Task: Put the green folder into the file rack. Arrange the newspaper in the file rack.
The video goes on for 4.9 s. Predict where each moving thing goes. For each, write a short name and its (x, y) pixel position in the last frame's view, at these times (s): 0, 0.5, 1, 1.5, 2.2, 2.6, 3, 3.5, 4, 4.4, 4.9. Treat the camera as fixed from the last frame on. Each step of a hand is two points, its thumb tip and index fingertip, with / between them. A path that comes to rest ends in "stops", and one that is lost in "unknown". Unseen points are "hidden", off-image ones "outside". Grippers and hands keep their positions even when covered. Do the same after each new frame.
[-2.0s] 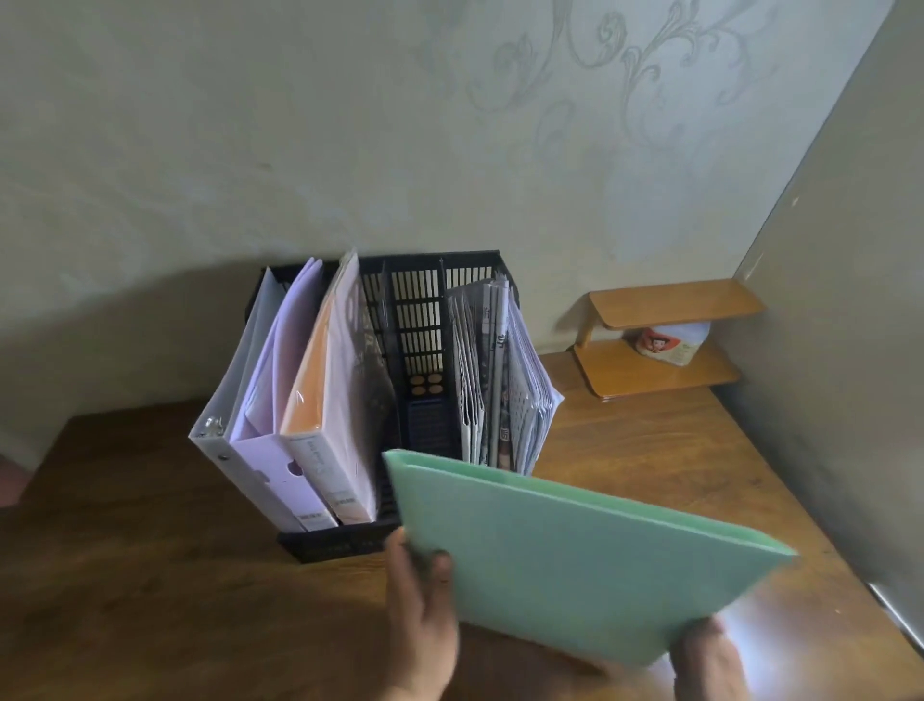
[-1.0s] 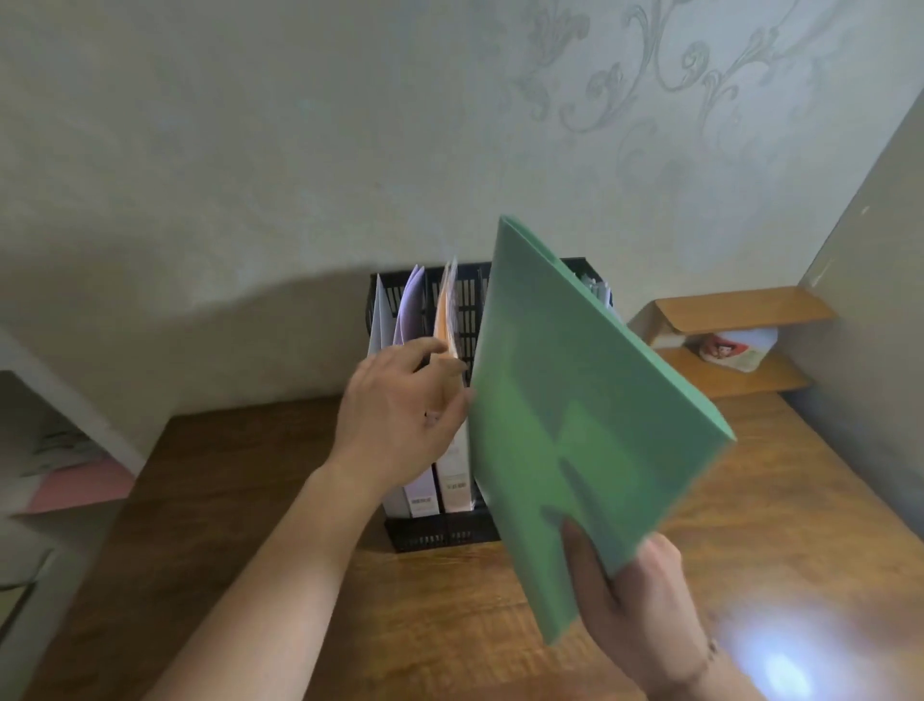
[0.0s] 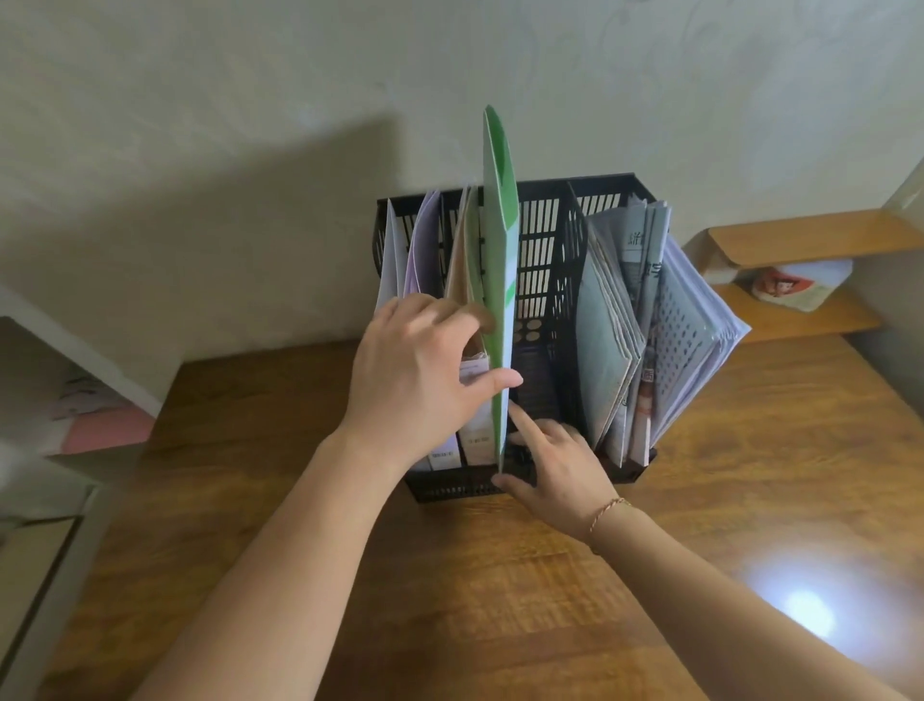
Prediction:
green folder: (500, 275) (497, 302) (500, 286) (488, 304) (502, 292) stops
bundle of folded newspapers: (650, 332) (650, 332) (650, 332) (650, 332) (650, 332) (650, 332) (650, 332) (660, 298) (652, 303) (656, 308) (655, 314)
left hand: (523, 370)/(482, 328) (524, 363)/(485, 330) (522, 376)/(503, 308) (523, 370)/(487, 341) (424, 412)/(383, 313) (441, 418)/(400, 351) (461, 424)/(408, 369) (653, 337)/(643, 302) (638, 348)/(623, 308) (627, 359)/(618, 325) (594, 352)/(606, 347)
right hand: (492, 471)/(509, 392) (497, 458)/(505, 434) (515, 258)/(476, 223) (476, 269)/(473, 269) (443, 391)/(429, 344) (464, 390)/(460, 389) (671, 422)/(661, 414) (622, 399)/(633, 409) (616, 412)/(638, 421) (634, 426)/(650, 439) (642, 434)/(650, 438)

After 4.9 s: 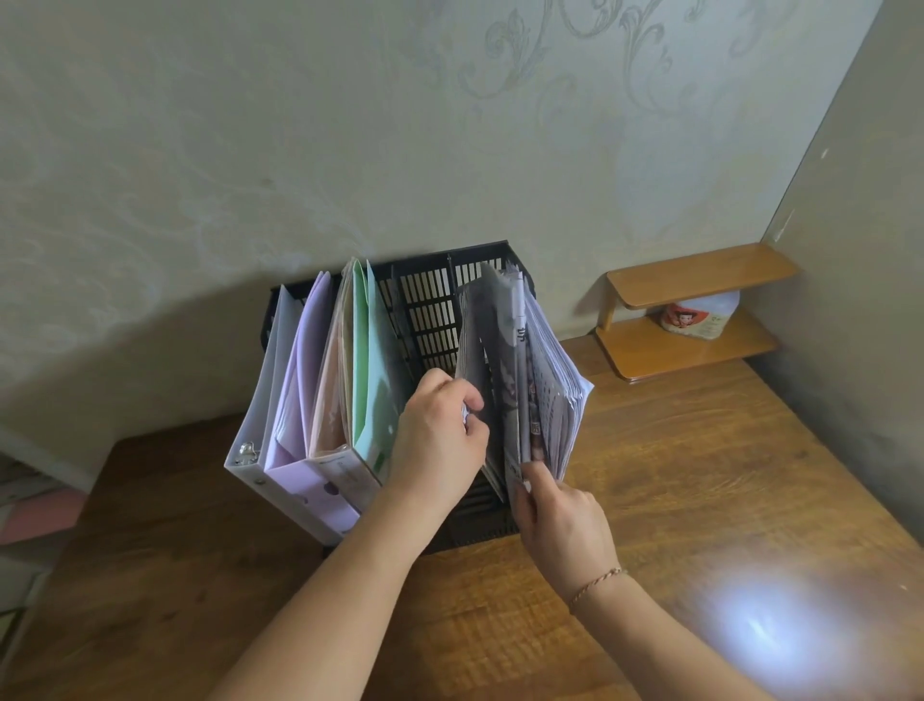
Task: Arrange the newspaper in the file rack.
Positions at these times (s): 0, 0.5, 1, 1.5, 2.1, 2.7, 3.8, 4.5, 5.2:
bundle of folded newspapers: (517, 376) (519, 370) (506, 361) (507, 369) (484, 383) (490, 409) (519, 381) (514, 377) (510, 389)
left hand: (465, 416)/(474, 410) (475, 408)/(480, 402) (467, 421)/(466, 404) (470, 433)/(436, 383) (450, 370)/(442, 323) (470, 368)/(448, 315) (446, 314)/(464, 276) (501, 433)/(477, 371) (491, 446)/(473, 410)
right hand: (523, 487)/(529, 490) (502, 493)/(522, 493) (483, 430)/(520, 408) (515, 466)/(519, 476) (483, 511)/(507, 525) (434, 339)/(440, 307) (529, 281)/(521, 294) (496, 396)/(511, 386) (510, 484)/(505, 477)

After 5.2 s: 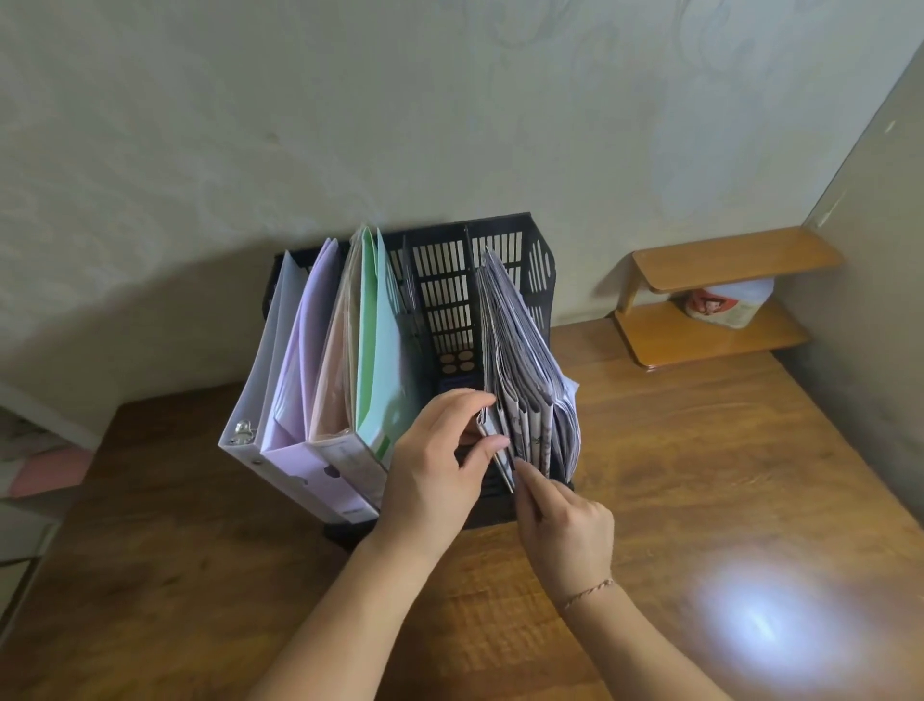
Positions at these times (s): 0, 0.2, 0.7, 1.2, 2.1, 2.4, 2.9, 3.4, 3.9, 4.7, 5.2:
left hand: (503, 435)/(486, 396) (502, 435)/(488, 395) (498, 442)/(488, 379) (512, 439)/(483, 374) (504, 431)/(488, 392) (501, 429)/(488, 394) (496, 440)/(485, 392) (502, 435)/(481, 390) (497, 433)/(481, 394) (523, 411)/(507, 378) (524, 421)/(518, 405)
right hand: (519, 474)/(515, 466) (515, 465)/(514, 467) (517, 517)/(523, 520) (510, 472)/(517, 496) (526, 478)/(526, 486) (524, 478)/(527, 486) (519, 493)/(530, 511) (532, 527)/(529, 511) (516, 493)/(524, 506) (540, 478)/(541, 478) (536, 481)/(542, 512)

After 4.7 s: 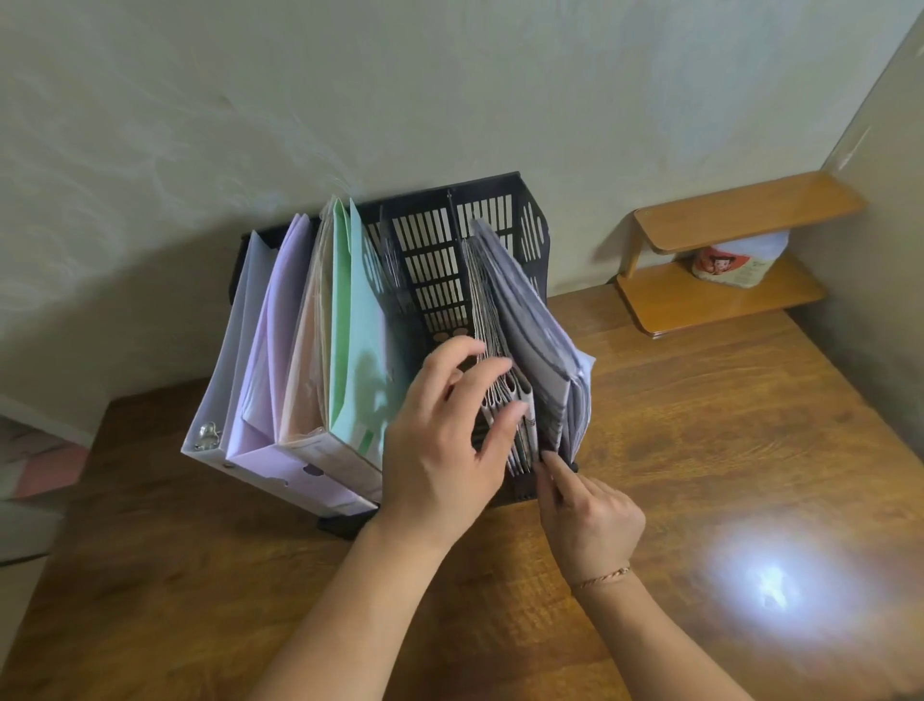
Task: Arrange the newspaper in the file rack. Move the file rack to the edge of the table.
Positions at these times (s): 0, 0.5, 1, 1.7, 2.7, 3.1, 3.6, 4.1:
bundle of folded newspapers: (530, 354) (534, 347) (521, 350) (523, 352) (503, 355) (492, 352) (508, 352) (508, 352)
left hand: (516, 395)/(497, 360) (518, 405)/(510, 389) (526, 411)/(523, 365) (514, 413)/(508, 378) (518, 465)/(502, 459) (510, 466)/(498, 461) (346, 550)/(345, 551) (320, 520)/(325, 507)
right hand: (541, 460)/(541, 460) (537, 463)/(544, 495) (535, 503)/(536, 505) (531, 477)/(524, 464) (529, 468)/(546, 402) (525, 489)/(513, 430) (592, 494)/(589, 458) (560, 471)/(557, 478)

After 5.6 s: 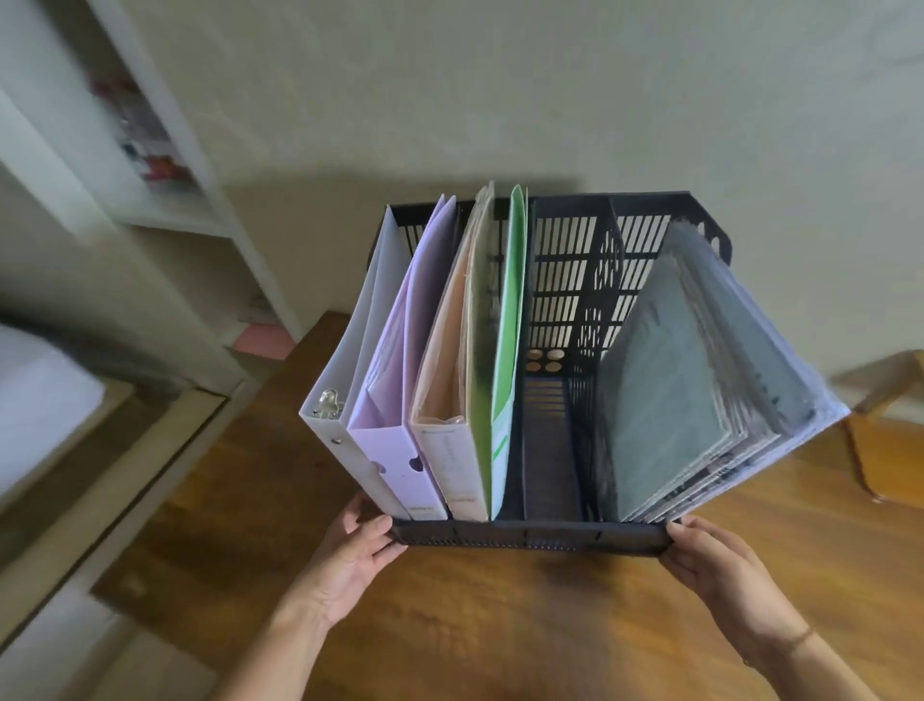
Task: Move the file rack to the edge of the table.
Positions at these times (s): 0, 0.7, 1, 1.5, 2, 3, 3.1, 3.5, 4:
green folder: (507, 354) (119, 369) (121, 386) (163, 388) (183, 370) (265, 286) (271, 279) (286, 268) (294, 268)
bundle of folded newspapers: (700, 383) (249, 355) (225, 380) (271, 381) (287, 374) (352, 314) (356, 308) (376, 298) (382, 298)
black plastic file rack: (537, 373) (179, 374) (170, 395) (203, 395) (224, 379) (306, 313) (311, 307) (329, 296) (334, 298)
left hand: (402, 527)/(395, 485) (63, 540)/(119, 513) (81, 547)/(122, 525) (160, 561)/(120, 546) (164, 530)/(142, 531) (236, 418)/(223, 403) (243, 410)/(228, 396) (256, 395)/(243, 381) (265, 401)/(252, 384)
right hand: (679, 540)/(674, 527) (322, 487)/(337, 487) (294, 494)/(332, 492) (314, 531)/(342, 473) (323, 496)/(359, 485) (354, 445)/(376, 405) (359, 438)/(381, 399) (368, 427)/(398, 400) (372, 434)/(405, 406)

